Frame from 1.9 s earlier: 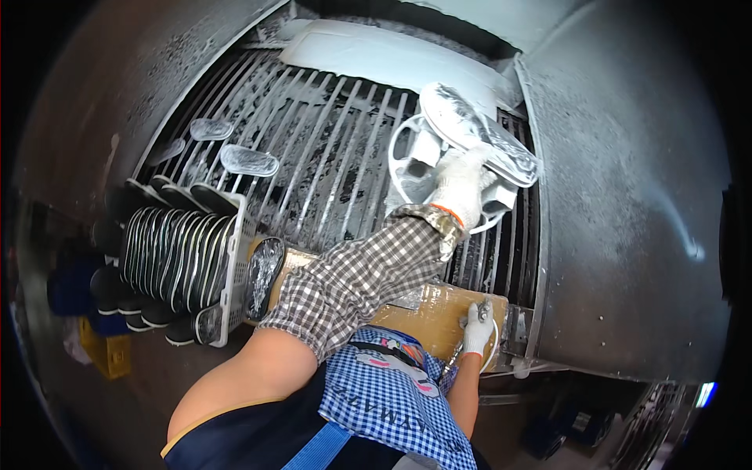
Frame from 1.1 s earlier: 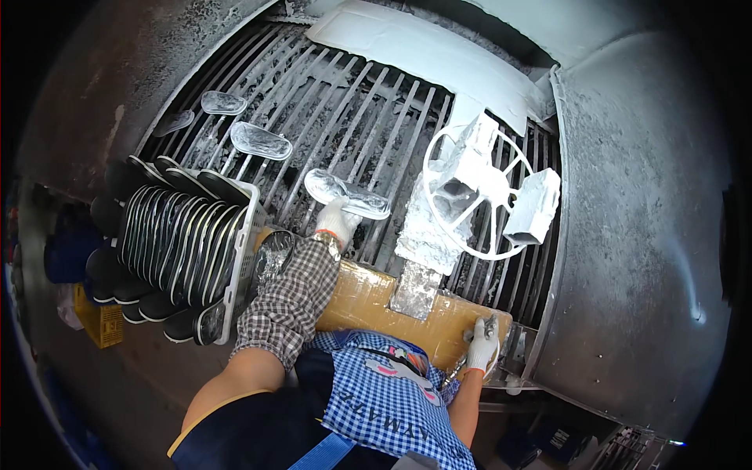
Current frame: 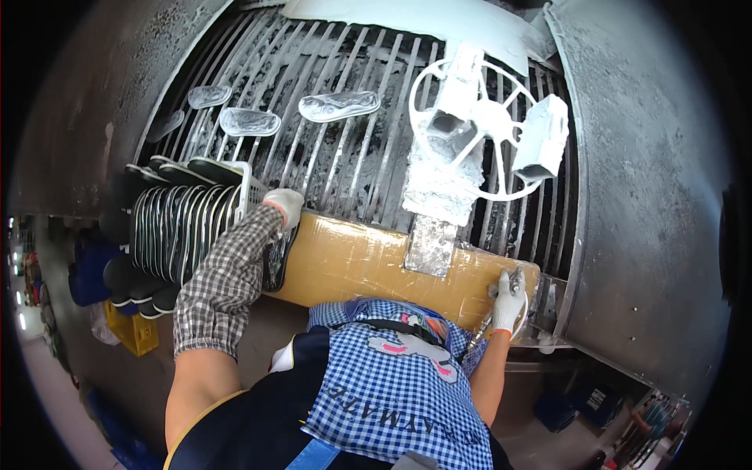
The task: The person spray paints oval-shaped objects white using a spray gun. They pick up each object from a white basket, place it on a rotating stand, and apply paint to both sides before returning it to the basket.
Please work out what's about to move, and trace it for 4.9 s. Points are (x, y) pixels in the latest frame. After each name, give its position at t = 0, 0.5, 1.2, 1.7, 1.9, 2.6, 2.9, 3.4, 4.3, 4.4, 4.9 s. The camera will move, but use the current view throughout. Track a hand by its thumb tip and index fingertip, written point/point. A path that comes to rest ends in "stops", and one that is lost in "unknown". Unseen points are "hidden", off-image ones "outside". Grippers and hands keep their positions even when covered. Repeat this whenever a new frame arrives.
film-covered shoe sole: (277, 256) (318, 242) (553, 90) (529, 86) (524, 87) (536, 91) (528, 86) (522, 85) (504, 80) stops
metal spray gun: (515, 281) (510, 274) (508, 273) (508, 273) (508, 273) (510, 272) (508, 270) (510, 272) (554, 255) (549, 246) (567, 221)
left hand: (288, 218)/(290, 211) (315, 217)/(322, 205) (469, 17)/(469, 9) (469, 33)/(465, 25) (469, 41)/(456, 21) (512, 116)/(551, 64) (512, 118)/(551, 78) (491, 57)/(461, 9) (469, 191)/(484, 180) (478, 197)/(492, 184) (485, 199)/(504, 197)
right hand: (505, 273)/(513, 266) (499, 269)/(513, 261) (497, 268)/(513, 262) (497, 267)/(511, 262) (499, 267)/(515, 260) (498, 267)/(514, 262) (497, 267)/(515, 261) (500, 267)/(518, 261) (544, 270)/(571, 219) (533, 275)/(564, 204) (555, 237)/(580, 187)

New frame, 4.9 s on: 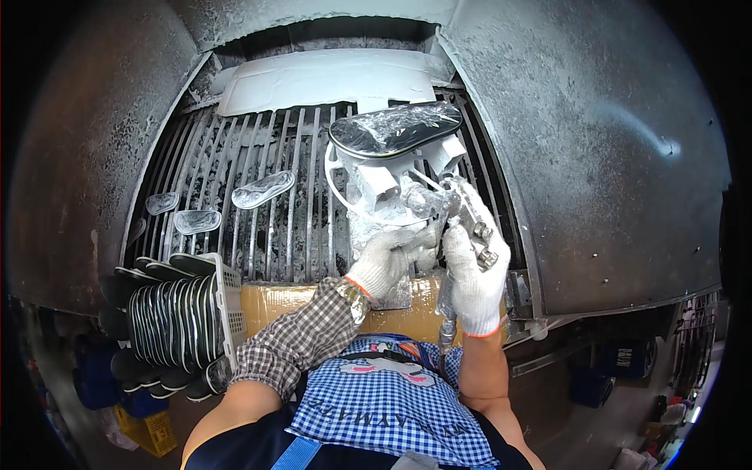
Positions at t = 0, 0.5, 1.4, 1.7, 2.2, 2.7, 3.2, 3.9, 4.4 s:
metal spray gun: (456, 215) (476, 211) (512, 205) (527, 207) (523, 212) (532, 233) (524, 242) (495, 231) (495, 204)
white spoked turntable wheel: (392, 173) (393, 172) (397, 170) (402, 170) (402, 170) (402, 170) (402, 170) stops
left hand: (410, 230)/(428, 223) (407, 233)/(417, 217) (398, 232)/(409, 215) (396, 233)/(407, 218) (369, 229)/(381, 213) (336, 217)/(351, 201) (338, 210)/(355, 197) (349, 215)/(366, 202) (330, 205)/(344, 193)
right hand: (447, 231)/(458, 184) (469, 223)/(480, 190) (511, 207)/(514, 181) (518, 211)/(531, 186) (520, 216)/(527, 189) (530, 238)/(535, 210) (526, 252)/(528, 220) (488, 242)/(492, 204) (489, 207)/(499, 177)

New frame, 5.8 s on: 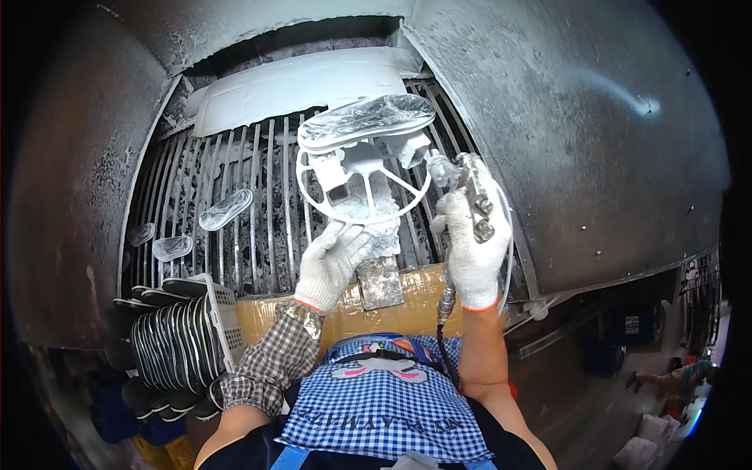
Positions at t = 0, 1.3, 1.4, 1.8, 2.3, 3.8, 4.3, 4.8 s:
metal spray gun: (464, 184) (496, 211) (494, 215) (511, 223) (503, 227) (485, 194) (500, 233) (474, 269)
left hand: (332, 233)/(349, 220) (295, 219)/(315, 206) (292, 216)/(312, 203) (285, 213)/(300, 201) (324, 226)/(344, 211) (296, 194)/(302, 193) (329, 223)/(346, 212) (321, 225)/(322, 212)
right hand: (450, 198)/(466, 162) (490, 224)/(498, 187) (486, 231)/(496, 192) (507, 235)/(513, 199) (500, 241)/(504, 203) (481, 205)/(485, 173) (487, 231)/(497, 214) (463, 266)/(471, 260)

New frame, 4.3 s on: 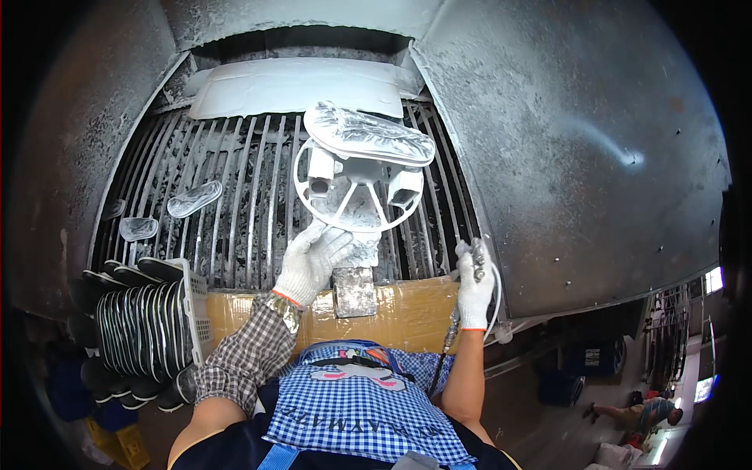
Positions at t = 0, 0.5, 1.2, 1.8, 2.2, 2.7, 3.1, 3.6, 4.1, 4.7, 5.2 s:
film-covered shoe sole: (369, 134) (370, 134) (367, 132) (213, 185) (236, 244) (178, 202) stops
film-covered shoe sole: hidden hidden (187, 381) (187, 381) (187, 381) (187, 381) (187, 381) (190, 381) (156, 364) (338, 148) (369, 133)
metal spray gun: (476, 258) (444, 291) (447, 292) (452, 291) (456, 289) (457, 286) (451, 282) (452, 281) (450, 285) (441, 286) (437, 289)
left hand: (316, 226)/(333, 217) (308, 226)/(310, 214) (397, 153)/(388, 140) (221, 191)/(223, 182) (247, 248)/(250, 244) (300, 254)/(304, 253) (246, 310)/(246, 293) (195, 381)/(182, 373) (130, 360)/(125, 340) (274, 117)/(282, 104) (328, 102)/(333, 97)
right hand: (465, 255)/(475, 241) (434, 287)/(442, 282) (437, 289)/(446, 281) (440, 292)/(448, 284) (444, 288)/(452, 281) (446, 285)/(451, 278) (441, 283)/(440, 284) (441, 283)/(441, 285) (438, 288)/(446, 279) (431, 287)/(445, 275) (427, 289)/(442, 277)

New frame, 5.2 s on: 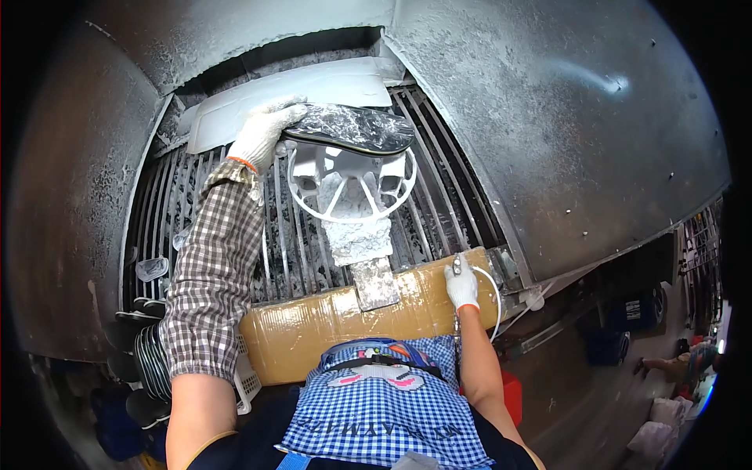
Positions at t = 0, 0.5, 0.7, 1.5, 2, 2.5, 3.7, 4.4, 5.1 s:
metal spray gun: (457, 266) (458, 266) (458, 266) (458, 266) (426, 230) (386, 204) (436, 189) (471, 188) (466, 219)
left hand: (300, 109)/(305, 103) (306, 120)/(302, 116) (305, 123)/(303, 121) (305, 216)/(315, 213) (357, 216)/(367, 209) (359, 220)/(366, 209) (348, 220)/(359, 211) (318, 223)/(329, 210) (315, 225)/(325, 214)
right hand: (447, 268)/(460, 253) (447, 268)/(461, 254) (448, 268)/(461, 253) (447, 266)/(460, 254) (420, 242)/(423, 207) (383, 222)/(387, 175) (432, 201)/(434, 172) (464, 191)/(467, 167) (464, 227)/(470, 196)

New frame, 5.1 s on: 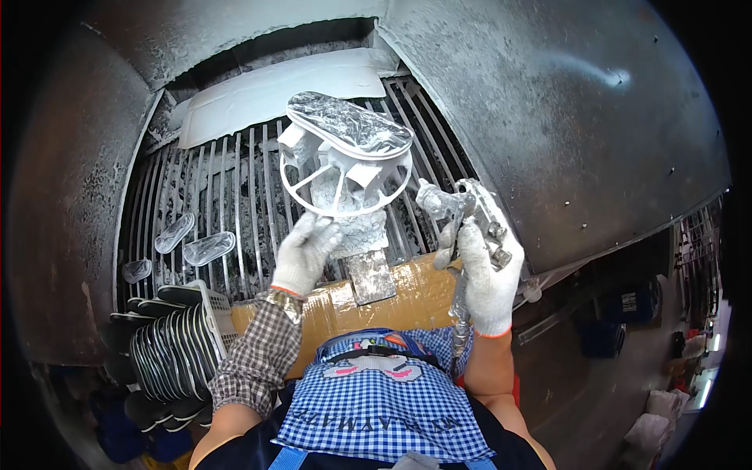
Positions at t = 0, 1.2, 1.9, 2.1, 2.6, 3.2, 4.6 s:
film-covered shoe sole: (349, 125) (332, 125) (330, 124) (334, 124) (337, 121) (339, 118) (349, 117)
metal spray gun: (465, 214) (435, 202) (431, 175) (439, 166) (440, 164) (431, 171) (473, 207)
left hand: (307, 220)/(318, 208) (277, 209)/(289, 200) (258, 196)/(270, 188) (254, 188)/(266, 180) (280, 205)/(293, 197) (305, 222)/(321, 207) (311, 214)/(330, 202)
right hand: (463, 223)/(468, 189) (433, 213)/(431, 179) (418, 184)/(424, 152) (430, 176)/(440, 147) (428, 172)/(440, 142) (420, 179)/(427, 149) (468, 221)/(474, 184)

